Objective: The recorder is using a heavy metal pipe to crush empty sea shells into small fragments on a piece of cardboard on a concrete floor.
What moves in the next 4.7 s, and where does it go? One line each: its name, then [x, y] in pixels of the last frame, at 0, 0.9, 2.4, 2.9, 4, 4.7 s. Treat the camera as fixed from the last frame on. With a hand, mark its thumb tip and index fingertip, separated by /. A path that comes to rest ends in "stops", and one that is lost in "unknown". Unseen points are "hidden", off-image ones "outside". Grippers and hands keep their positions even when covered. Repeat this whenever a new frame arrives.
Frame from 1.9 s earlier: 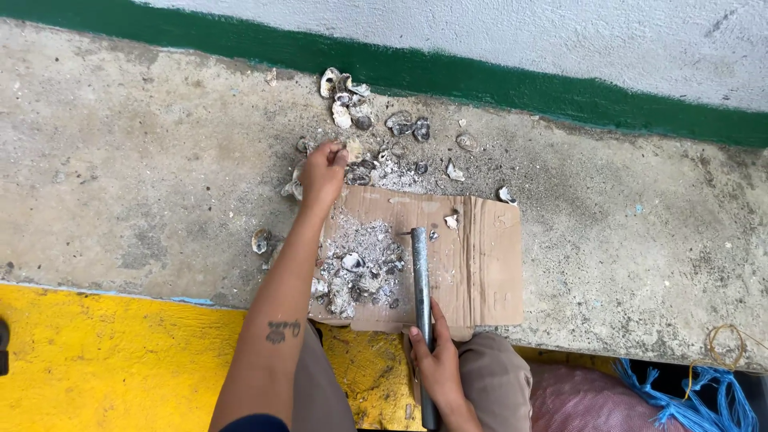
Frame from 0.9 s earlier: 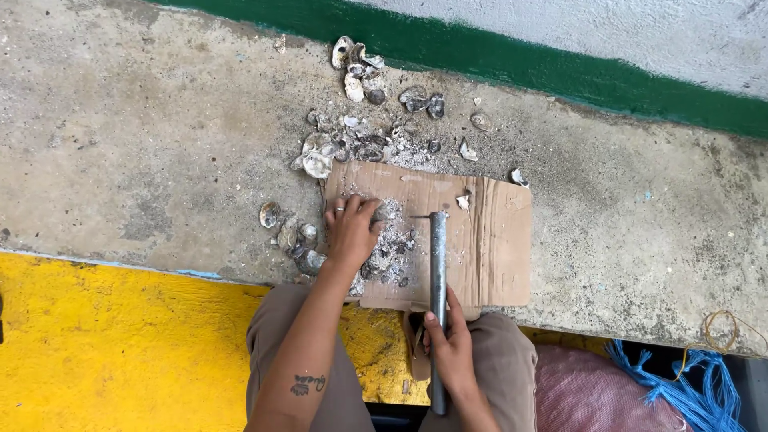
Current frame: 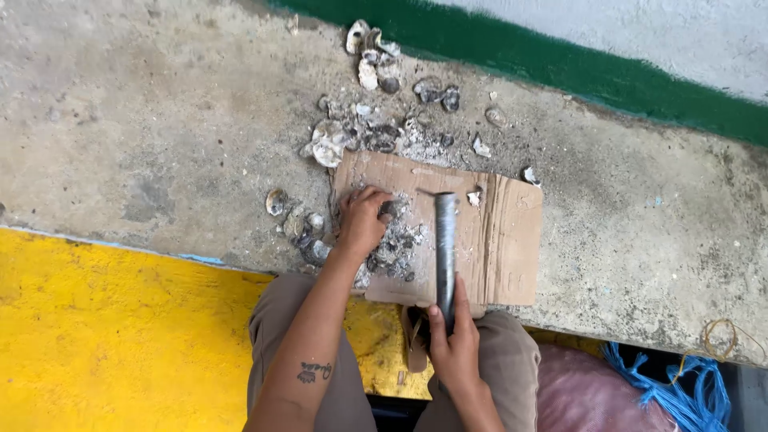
metal pipe with spike: [445, 292] [429, 288] [430, 283] [444, 285] [428, 280] [425, 280]
small grey oyster shell: [389, 210] [388, 206] [390, 202] [392, 194] stops
left hand: [388, 218]/[391, 199] [390, 216]/[390, 196] [387, 212]/[388, 190] [385, 197]/[391, 184] [382, 191]/[382, 172] [378, 192]/[381, 173]
right hand: [435, 308]/[460, 277] [422, 303]/[441, 269] [424, 298]/[442, 269] [431, 296]/[453, 267] [420, 291]/[440, 262] [417, 292]/[437, 263]

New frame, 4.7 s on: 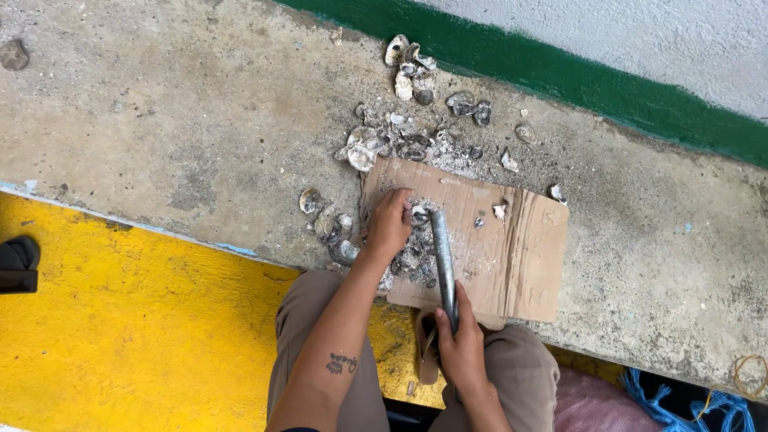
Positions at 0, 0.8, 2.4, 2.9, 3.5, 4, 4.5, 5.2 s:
metal pipe with spike: [448, 300] [477, 316] [482, 364] [482, 359] [482, 353] [480, 380] [452, 351] [448, 329]
dark grey and white oyster shell: [424, 91] [424, 91] [424, 91] [412, 103] [399, 117] [407, 241] [394, 246] [408, 237]
left hand: [406, 211]/[411, 193] [419, 220]/[415, 194] [344, 129]/[339, 112] [423, 95]/[433, 77] [387, 135]/[376, 112] [396, 238]/[405, 222] [390, 250]/[387, 224] [403, 250]/[403, 223]
right hand: [440, 311]/[460, 284] [467, 315]/[491, 295] [468, 368]/[493, 344] unknown

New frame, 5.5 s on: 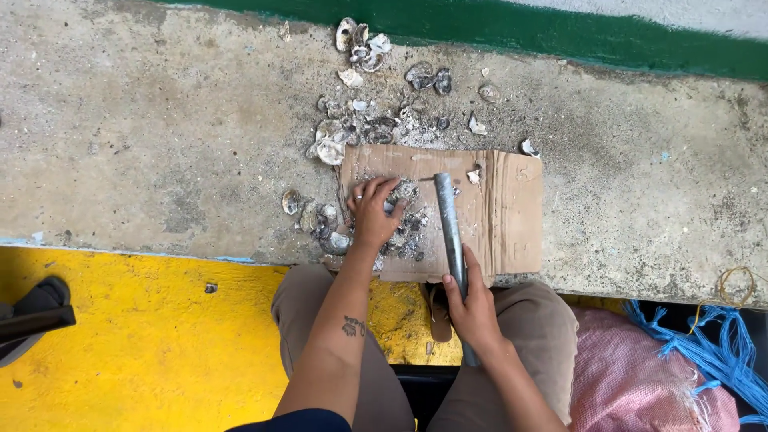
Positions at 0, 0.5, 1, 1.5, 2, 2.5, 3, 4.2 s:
metal pipe with spike: [457, 268] [460, 281] [452, 288] [467, 287] [464, 293] [457, 288] [469, 290] [469, 285]
dark grey and white oyster shell: [400, 196] [392, 207] [392, 211] stops
left hand: [403, 207]/[397, 183] [393, 207]/[403, 195] [402, 220]/[398, 197] [404, 223]/[402, 203] [401, 217]/[403, 204] stops
right hand: [446, 279]/[466, 248] [447, 289]/[468, 259] [443, 292]/[456, 265] [457, 299]/[475, 272] [450, 301]/[467, 272] [448, 302]/[463, 272] [460, 304]/[478, 273] [460, 301]/[478, 271]

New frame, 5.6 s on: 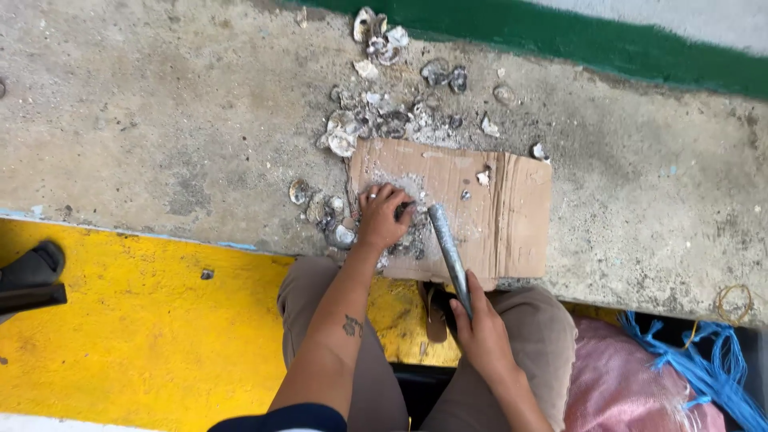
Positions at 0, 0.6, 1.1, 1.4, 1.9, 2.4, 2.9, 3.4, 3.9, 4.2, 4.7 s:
metal pipe with spike: [462, 289] [470, 290] [462, 289] [466, 292] [464, 289] [470, 289] [467, 289] [466, 288] [474, 288] [469, 292] [481, 289]
right hand: [455, 304]/[473, 272] [459, 305]/[481, 273] [455, 304]/[474, 272] [458, 303]/[476, 272] [456, 304]/[474, 271] [461, 305]/[482, 274] [458, 303]/[478, 270] [458, 304]/[475, 274] [466, 303]/[487, 273] [464, 304]/[483, 274] [470, 307]/[493, 277]

